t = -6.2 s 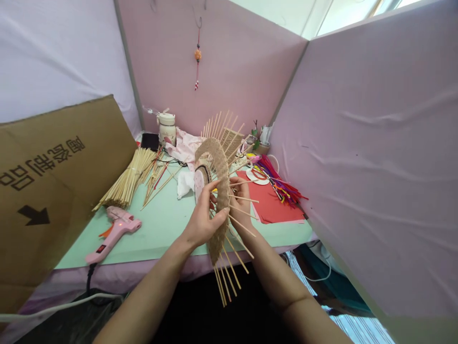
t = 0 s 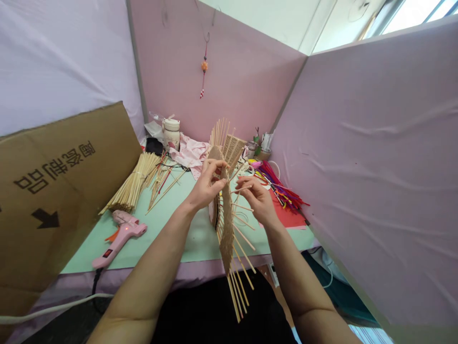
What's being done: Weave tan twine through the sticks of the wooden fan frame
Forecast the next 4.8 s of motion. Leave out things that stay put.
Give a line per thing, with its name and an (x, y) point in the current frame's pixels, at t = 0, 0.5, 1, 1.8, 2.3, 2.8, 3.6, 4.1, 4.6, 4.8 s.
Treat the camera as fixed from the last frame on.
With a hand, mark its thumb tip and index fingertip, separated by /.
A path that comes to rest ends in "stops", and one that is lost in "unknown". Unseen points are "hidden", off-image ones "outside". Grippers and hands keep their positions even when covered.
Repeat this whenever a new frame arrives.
tan twine strand: (237, 194) (238, 187) (239, 182) (257, 210) (247, 179) (242, 183) (264, 175) (271, 168) (259, 174) (246, 178)
left hand: (224, 181)/(228, 168) (230, 197)/(226, 179) (242, 214)/(229, 182) (241, 214)/(230, 183) (242, 215)/(232, 184) (240, 198)/(232, 184) (241, 201)/(235, 187) (239, 202)/(234, 188) stops
right hand: (242, 189)/(242, 194) (241, 182)/(238, 183) (241, 184)/(240, 187) (267, 215)/(264, 219) (249, 180)/(249, 186) (241, 180)/(240, 186) (274, 178)/(274, 177) (280, 166)/(283, 164) (262, 174)/(264, 175) (244, 175)/(245, 179)

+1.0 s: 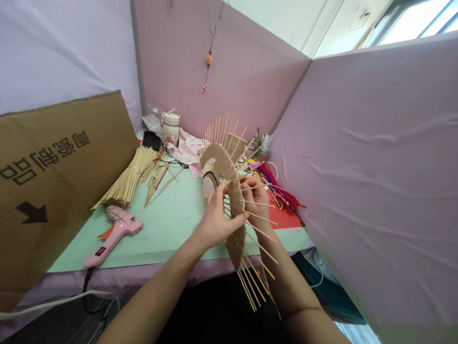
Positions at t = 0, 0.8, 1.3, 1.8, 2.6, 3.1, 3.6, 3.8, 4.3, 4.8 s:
woven wooden fan frame: (230, 199) (232, 199) (233, 200) (233, 200) (229, 209) (227, 206) (227, 205) (228, 208) (219, 207) (213, 205)
tan twine strand: (242, 182) (262, 211) (249, 179) (244, 182) (269, 176) (277, 169) (262, 175) (248, 178) (235, 177) (230, 180)
left hand: (243, 214)/(231, 182) (242, 214)/(232, 182) (243, 215)/(233, 183) (242, 198)/(234, 183) (242, 201)/(236, 186) (241, 201)/(235, 188) (239, 202)/(234, 187) (238, 203)/(235, 189) (223, 187)/(219, 180) (228, 179)/(220, 175)
right hand: (244, 184)/(242, 187) (272, 216)/(270, 220) (251, 180)/(251, 186) (242, 180)/(241, 185) (280, 179)/(280, 178) (286, 167)/(290, 165) (266, 174)/(266, 176) (246, 174)/(246, 179) (234, 172)/(233, 176) (227, 174)/(228, 179)

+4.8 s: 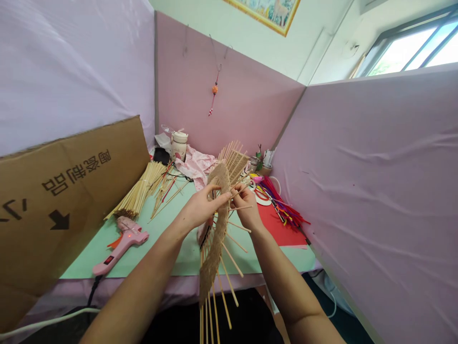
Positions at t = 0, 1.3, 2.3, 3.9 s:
woven wooden fan frame: (216, 218) (212, 223) (206, 227) (186, 212)
tan twine strand: (233, 194) (253, 179) (230, 189) (195, 234)
left hand: (230, 194)/(223, 189) (227, 204)/(221, 199) (221, 208)/(217, 200) (197, 174)/(193, 172)
right hand: (230, 188)/(231, 194) (268, 180)/(261, 179) (228, 183)/(228, 185) (216, 184)/(219, 187)

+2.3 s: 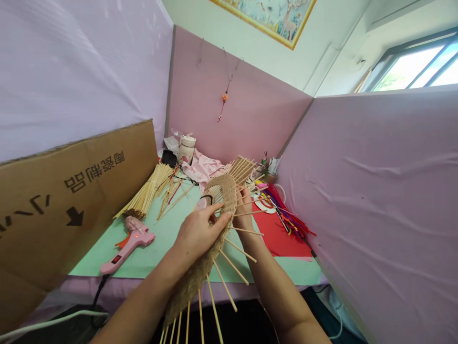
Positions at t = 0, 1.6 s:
woven wooden fan frame: (213, 231) (194, 215)
tan twine strand: (238, 195) (200, 238)
left hand: (229, 213)/(225, 204) (206, 178)/(202, 176)
right hand: (236, 188)/(236, 191) (222, 188)/(225, 192)

